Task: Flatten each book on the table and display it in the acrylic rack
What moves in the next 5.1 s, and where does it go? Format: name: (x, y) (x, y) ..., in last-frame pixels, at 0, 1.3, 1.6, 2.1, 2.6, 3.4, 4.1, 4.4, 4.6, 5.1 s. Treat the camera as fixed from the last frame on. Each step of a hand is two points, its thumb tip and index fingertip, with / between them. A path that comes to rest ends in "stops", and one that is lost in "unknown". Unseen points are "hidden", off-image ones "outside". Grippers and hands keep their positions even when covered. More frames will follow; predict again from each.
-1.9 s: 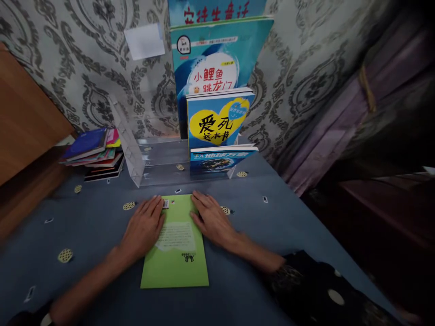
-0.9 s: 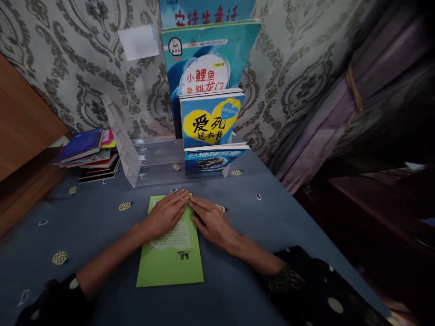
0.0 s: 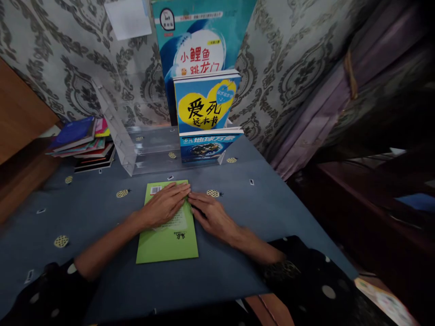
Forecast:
green book with girl illustration on the cover: (167, 220) (167, 220) (167, 220) (167, 220) (167, 220) (167, 220) (176, 258) (179, 272) (180, 277) (163, 211)
left hand: (184, 201)/(192, 192) (184, 263)/(202, 246) (183, 277)/(200, 256) (174, 286)/(192, 261) (140, 296)/(153, 268) (134, 287)/(148, 268) (163, 289)/(162, 245) (144, 298)/(165, 285) (140, 303)/(165, 291) (132, 193)/(136, 193)
right hand: (192, 209)/(183, 201) (202, 275)/(184, 261) (207, 286)/(188, 276) (207, 279)/(190, 275) (166, 288)/(150, 278) (152, 205)/(146, 192) (172, 235)/(167, 209) (178, 254)/(171, 222) (182, 256)/(174, 227) (203, 204)/(187, 193)

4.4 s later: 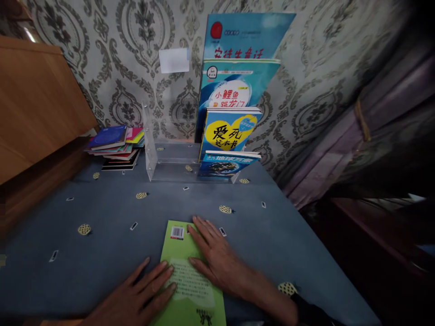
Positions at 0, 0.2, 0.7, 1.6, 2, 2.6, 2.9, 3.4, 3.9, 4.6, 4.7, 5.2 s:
green book with girl illustration on the cover: (191, 278) (193, 280) (195, 210) (183, 228) stops
left hand: (153, 299)/(176, 289) (152, 300)/(177, 292) (169, 192)/(168, 193) (166, 209)/(170, 198) (172, 207)/(176, 194) (185, 208)/(190, 196) (188, 208)/(200, 199) (194, 205)/(206, 199) (197, 215)/(208, 208) (197, 245)/(212, 235) (198, 252)/(213, 241) (187, 287)/(213, 267)
right hand: (190, 260)/(186, 228) (196, 262)/(189, 233) (224, 213)/(207, 201) (201, 215)/(196, 203) (200, 217)/(194, 204) (201, 217)/(194, 206) (201, 217)/(194, 206) (203, 220)/(194, 208) (206, 229)/(195, 217) (212, 262)/(197, 245) (213, 270)/(198, 251) (220, 296)/(202, 276)

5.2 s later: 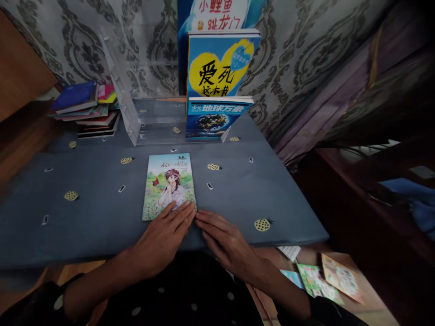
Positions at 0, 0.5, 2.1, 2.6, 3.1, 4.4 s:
green book with girl illustration on the cover: (169, 186) (169, 186) (169, 189) (174, 187) (176, 186) (228, 93)
left hand: (177, 230)/(200, 214) (155, 240)/(172, 220) (160, 190)/(159, 172) (150, 169)/(148, 163) (171, 170)/(169, 166) (191, 107)/(187, 114)
right hand: (205, 233)/(189, 220) (203, 232)/(187, 223) (172, 175)/(176, 159) (175, 205)/(173, 178) (188, 195)/(191, 170) (253, 106)/(247, 107)

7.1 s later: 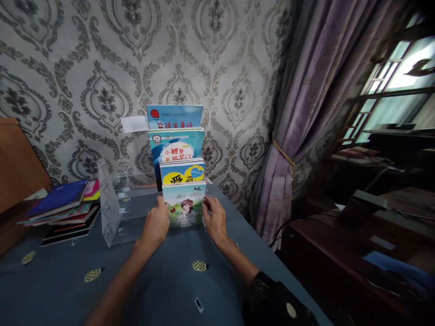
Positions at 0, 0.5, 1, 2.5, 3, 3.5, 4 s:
left hand: (165, 205)/(166, 207) (164, 206)/(166, 205) (165, 205)/(165, 206) (168, 211)/(164, 210) (168, 218)/(164, 215) (74, 222)/(79, 219) (79, 198)/(66, 196)
right hand: (205, 204)/(200, 197) (205, 203)/(199, 198) (204, 204)/(199, 199) (206, 209)/(201, 202) (205, 213)/(203, 204) (208, 229)/(213, 225) (204, 232)/(208, 228)

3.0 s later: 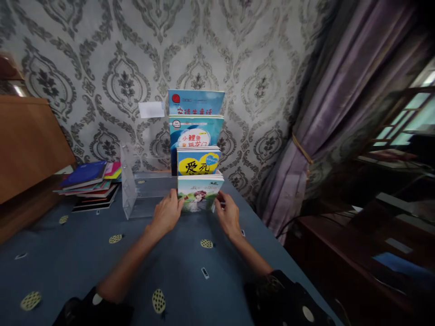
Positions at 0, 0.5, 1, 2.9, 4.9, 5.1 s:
left hand: (183, 200)/(178, 198) (102, 195)/(105, 193) (103, 176)/(92, 173) unknown
right hand: (218, 199)/(216, 192) (219, 214)/(223, 212) (215, 216)/(218, 214) (213, 216)/(214, 215) stops

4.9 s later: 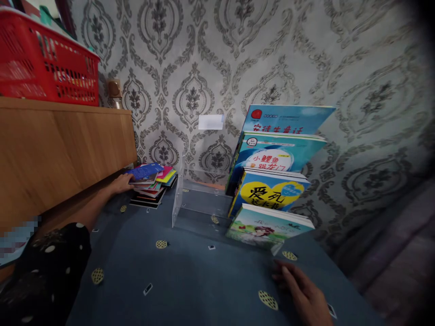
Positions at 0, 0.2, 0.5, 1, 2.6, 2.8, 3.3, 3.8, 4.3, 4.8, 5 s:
dark blue book with circle design: hidden (144, 171) (144, 171) (145, 170) (143, 202) (143, 210) (150, 266) (162, 272) (162, 269) (189, 324) (192, 324)
right hand: (278, 265)/(275, 263) (278, 264)/(274, 263) (278, 264)/(274, 263) (276, 264)/(273, 264) (276, 264)/(270, 265) (275, 264)/(269, 265) (269, 272)/(262, 270) (267, 277)/(259, 275) (266, 280)/(257, 279) (262, 283)/(254, 283) (260, 286)/(253, 287)

